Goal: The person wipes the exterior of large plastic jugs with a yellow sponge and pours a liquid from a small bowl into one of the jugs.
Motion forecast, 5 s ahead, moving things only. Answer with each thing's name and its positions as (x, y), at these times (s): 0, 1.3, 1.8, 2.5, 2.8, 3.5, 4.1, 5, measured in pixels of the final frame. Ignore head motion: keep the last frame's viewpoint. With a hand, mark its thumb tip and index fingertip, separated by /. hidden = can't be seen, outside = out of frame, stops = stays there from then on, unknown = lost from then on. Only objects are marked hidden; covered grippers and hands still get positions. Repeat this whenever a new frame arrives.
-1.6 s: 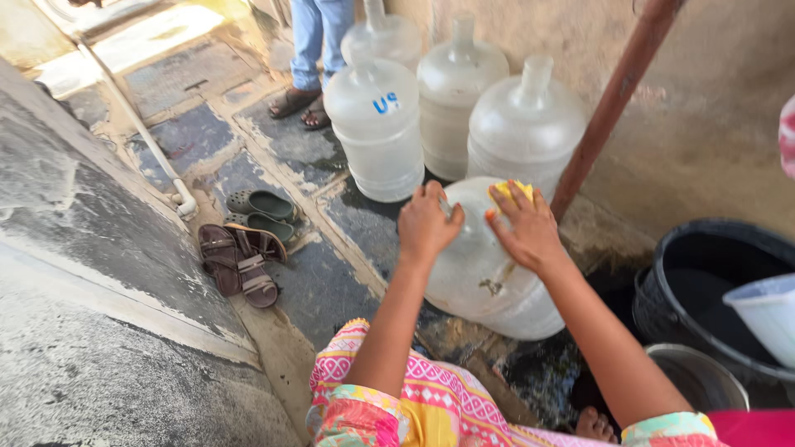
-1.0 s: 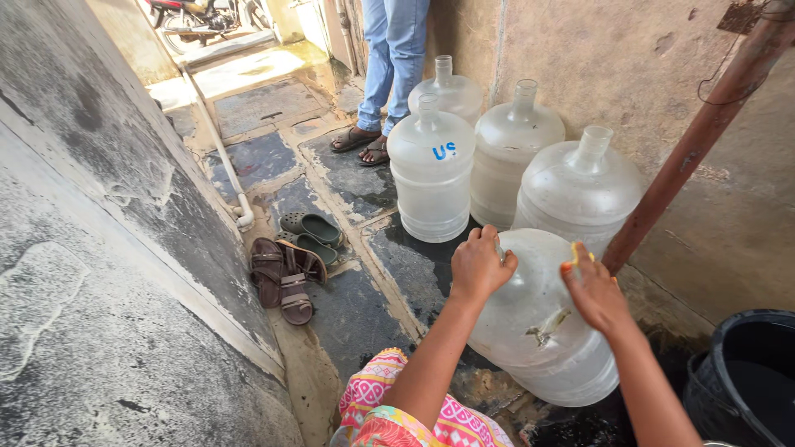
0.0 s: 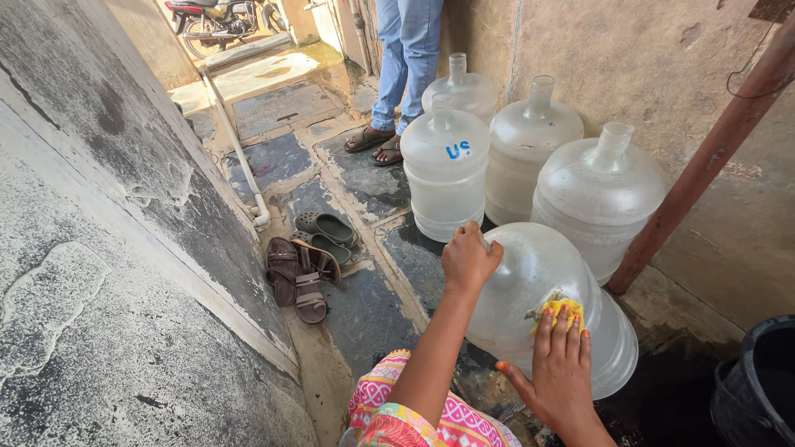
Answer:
large clear plastic jug with torn label residue: (549, 308) (541, 305) (536, 315) (537, 315) (538, 316) stops
yellow sponge: (560, 314) (592, 296) (581, 302) (632, 348) (646, 360) (615, 326) (572, 282) (576, 294)
left hand: (495, 243)/(477, 234) (482, 249)/(466, 240) (482, 254)/(467, 243) (474, 254)/(460, 245) (474, 254)/(460, 245) (478, 257)/(464, 246) stops
right hand: (502, 363)/(554, 313) (587, 325)/(595, 289) (623, 322)/(593, 280) (628, 340)/(636, 339) (646, 344)/(638, 352) (626, 317)/(620, 318) (568, 296)/(579, 266) (563, 320)/(582, 278)

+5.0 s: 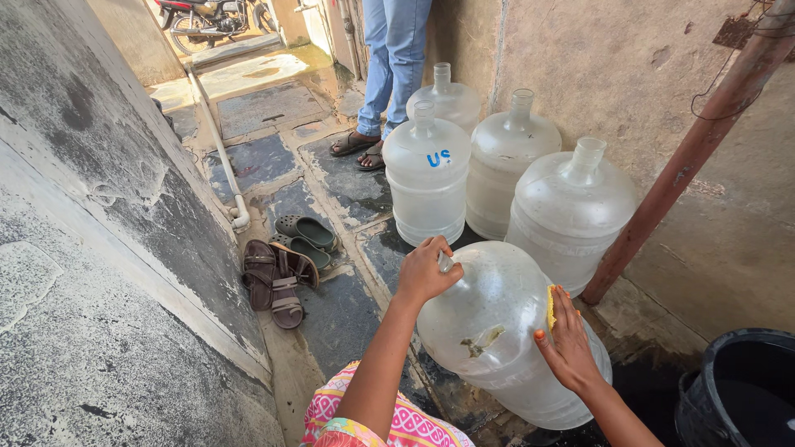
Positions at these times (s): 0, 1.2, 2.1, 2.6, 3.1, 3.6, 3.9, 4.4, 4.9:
large clear plastic jug with torn label residue: (509, 333) (506, 333) (505, 331) (502, 332) (506, 320) (502, 313) (499, 308) stops
yellow sponge: (550, 305) (534, 298) (537, 300) (597, 337) (597, 395) (593, 344) (537, 307) (578, 324) (582, 340)
left hand: (458, 267)/(445, 256) (441, 271)/(428, 260) (441, 271)/(428, 260) (442, 268)/(430, 258) (443, 261)/(429, 251) (438, 259)/(421, 251) (433, 257)/(416, 250) (420, 258)/(408, 253) (420, 256)/(408, 252)
right hand: (535, 332)/(557, 289) (521, 321)/(539, 288) (530, 324)/(541, 286) (597, 331)/(602, 332) (642, 380)/(589, 385) (585, 332)/(591, 331) (554, 317)/(548, 288) (578, 330)/(584, 316) (557, 349)/(587, 335)

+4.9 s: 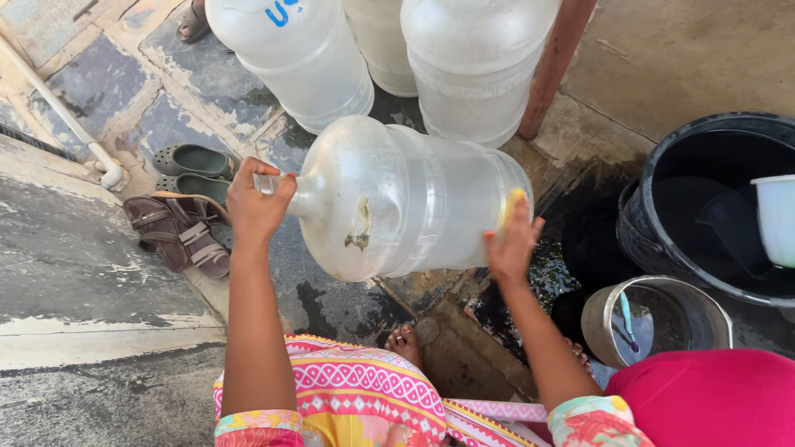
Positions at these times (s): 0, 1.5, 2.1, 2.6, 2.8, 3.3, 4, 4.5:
large clear plastic jug with torn label residue: (407, 200) (420, 240) (417, 227) (427, 239) (429, 236) (430, 241) (437, 249) (438, 232)
yellow sponge: (513, 205) (471, 175) (420, 222) (455, 186) (452, 188) (438, 216) (418, 184) (416, 236)
left hand: (289, 178)/(272, 177) (355, 192)/(323, 170) (339, 194)/(311, 184) (363, 203)/(337, 190) (361, 199)/(335, 186) (367, 202)/(340, 187) (377, 184)/(355, 182) (391, 179)/(365, 174)
right hand: (487, 225)/(519, 196) (478, 203)/(480, 153) (410, 319)/(410, 230) (448, 240)/(459, 165) (447, 258)/(454, 178) (424, 298)/(430, 211) (387, 272)/(394, 186) (410, 322)/(396, 241)

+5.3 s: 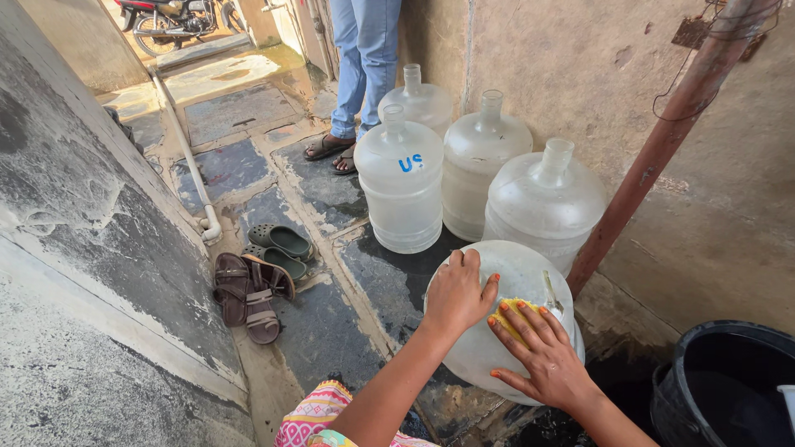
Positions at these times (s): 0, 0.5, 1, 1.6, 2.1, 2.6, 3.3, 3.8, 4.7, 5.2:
yellow sponge: (513, 314) (492, 332) (488, 341) (529, 298) (546, 291) (533, 316) (528, 319) (516, 325) (476, 347) (516, 300)
left hand: (495, 279)/(472, 267) (477, 280)/(458, 272) (475, 286)/(457, 275) (473, 287)/(456, 275) (472, 283)/(455, 276) (472, 284)/(456, 276) (465, 279)/(448, 271) (460, 277)/(443, 269) (474, 285)/(455, 278) (459, 279)/(441, 269)
right hand: (492, 371)/(492, 320) (482, 382)/(470, 339) (483, 397)/(467, 348) (517, 354)/(515, 300) (526, 347)/(540, 290) (499, 376)/(525, 307) (497, 370)/(513, 316) (494, 383)/(494, 330) (462, 421)/(456, 353) (500, 355)/(502, 301)

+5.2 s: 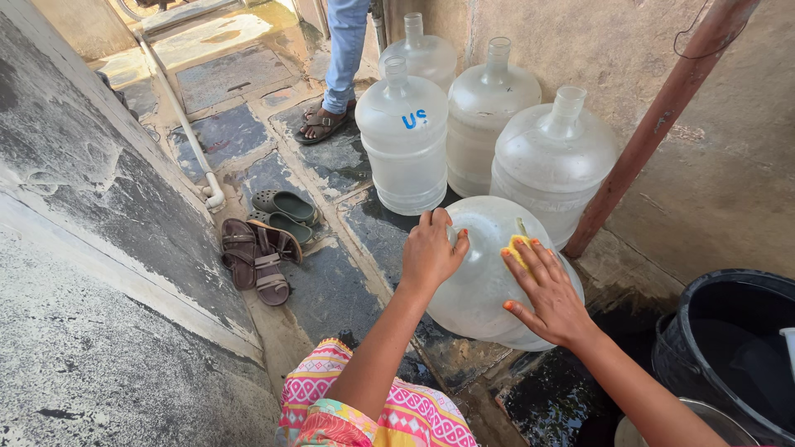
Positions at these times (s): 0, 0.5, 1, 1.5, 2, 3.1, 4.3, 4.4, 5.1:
large clear plastic jug with torn label residue: (499, 273) (490, 274) (491, 274) (483, 263) (481, 270) (486, 287) (489, 286) (489, 287) (504, 285)
yellow sponge: (519, 250) (541, 242) (518, 259) (568, 337) (577, 286) (526, 242) (529, 258) (530, 260) (532, 269)
left hand: (463, 232)/(445, 223) (452, 236)/(438, 223) (414, 240)/(407, 233) (401, 227)/(394, 223) (401, 225)/(392, 223) (436, 237)/(418, 222) (452, 238)/(431, 221) (451, 237)/(433, 220) (457, 236)/(440, 219)
right hand: (503, 303)/(505, 252) (530, 273)/(537, 235) (505, 295)/(526, 257) (608, 320)/(558, 313) (578, 285)/(577, 283) (549, 259)/(528, 227) (513, 315)/(521, 259) (515, 318)/(521, 262) (513, 309)/(540, 253)

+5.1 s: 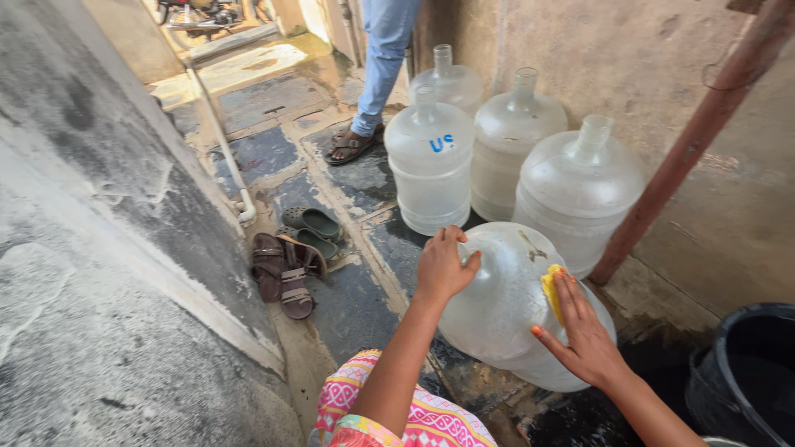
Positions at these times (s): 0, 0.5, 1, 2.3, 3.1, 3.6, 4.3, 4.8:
large clear plastic jug with torn label residue: (524, 304) (516, 301) (516, 301) (517, 301) (517, 301) (528, 293) (529, 290) (518, 285)
yellow sponge: (553, 289) (551, 278) (548, 279) (550, 275) (549, 275) (532, 295) (572, 266) (579, 294)
left hand: (477, 255)/(461, 238) (472, 259)/(463, 245) (469, 257)/(461, 245) (473, 259)/(463, 246) (516, 281)/(493, 265) (499, 268)/(480, 253) (483, 257)/(469, 241) (468, 248)/(454, 232)
right hand: (533, 329)/(560, 273) (523, 328)/(564, 267) (519, 333)/(556, 267) (523, 329)/(557, 264) (522, 333)/(537, 272) (512, 353)/(507, 299) (578, 289)/(579, 258) (584, 301)/(582, 287)

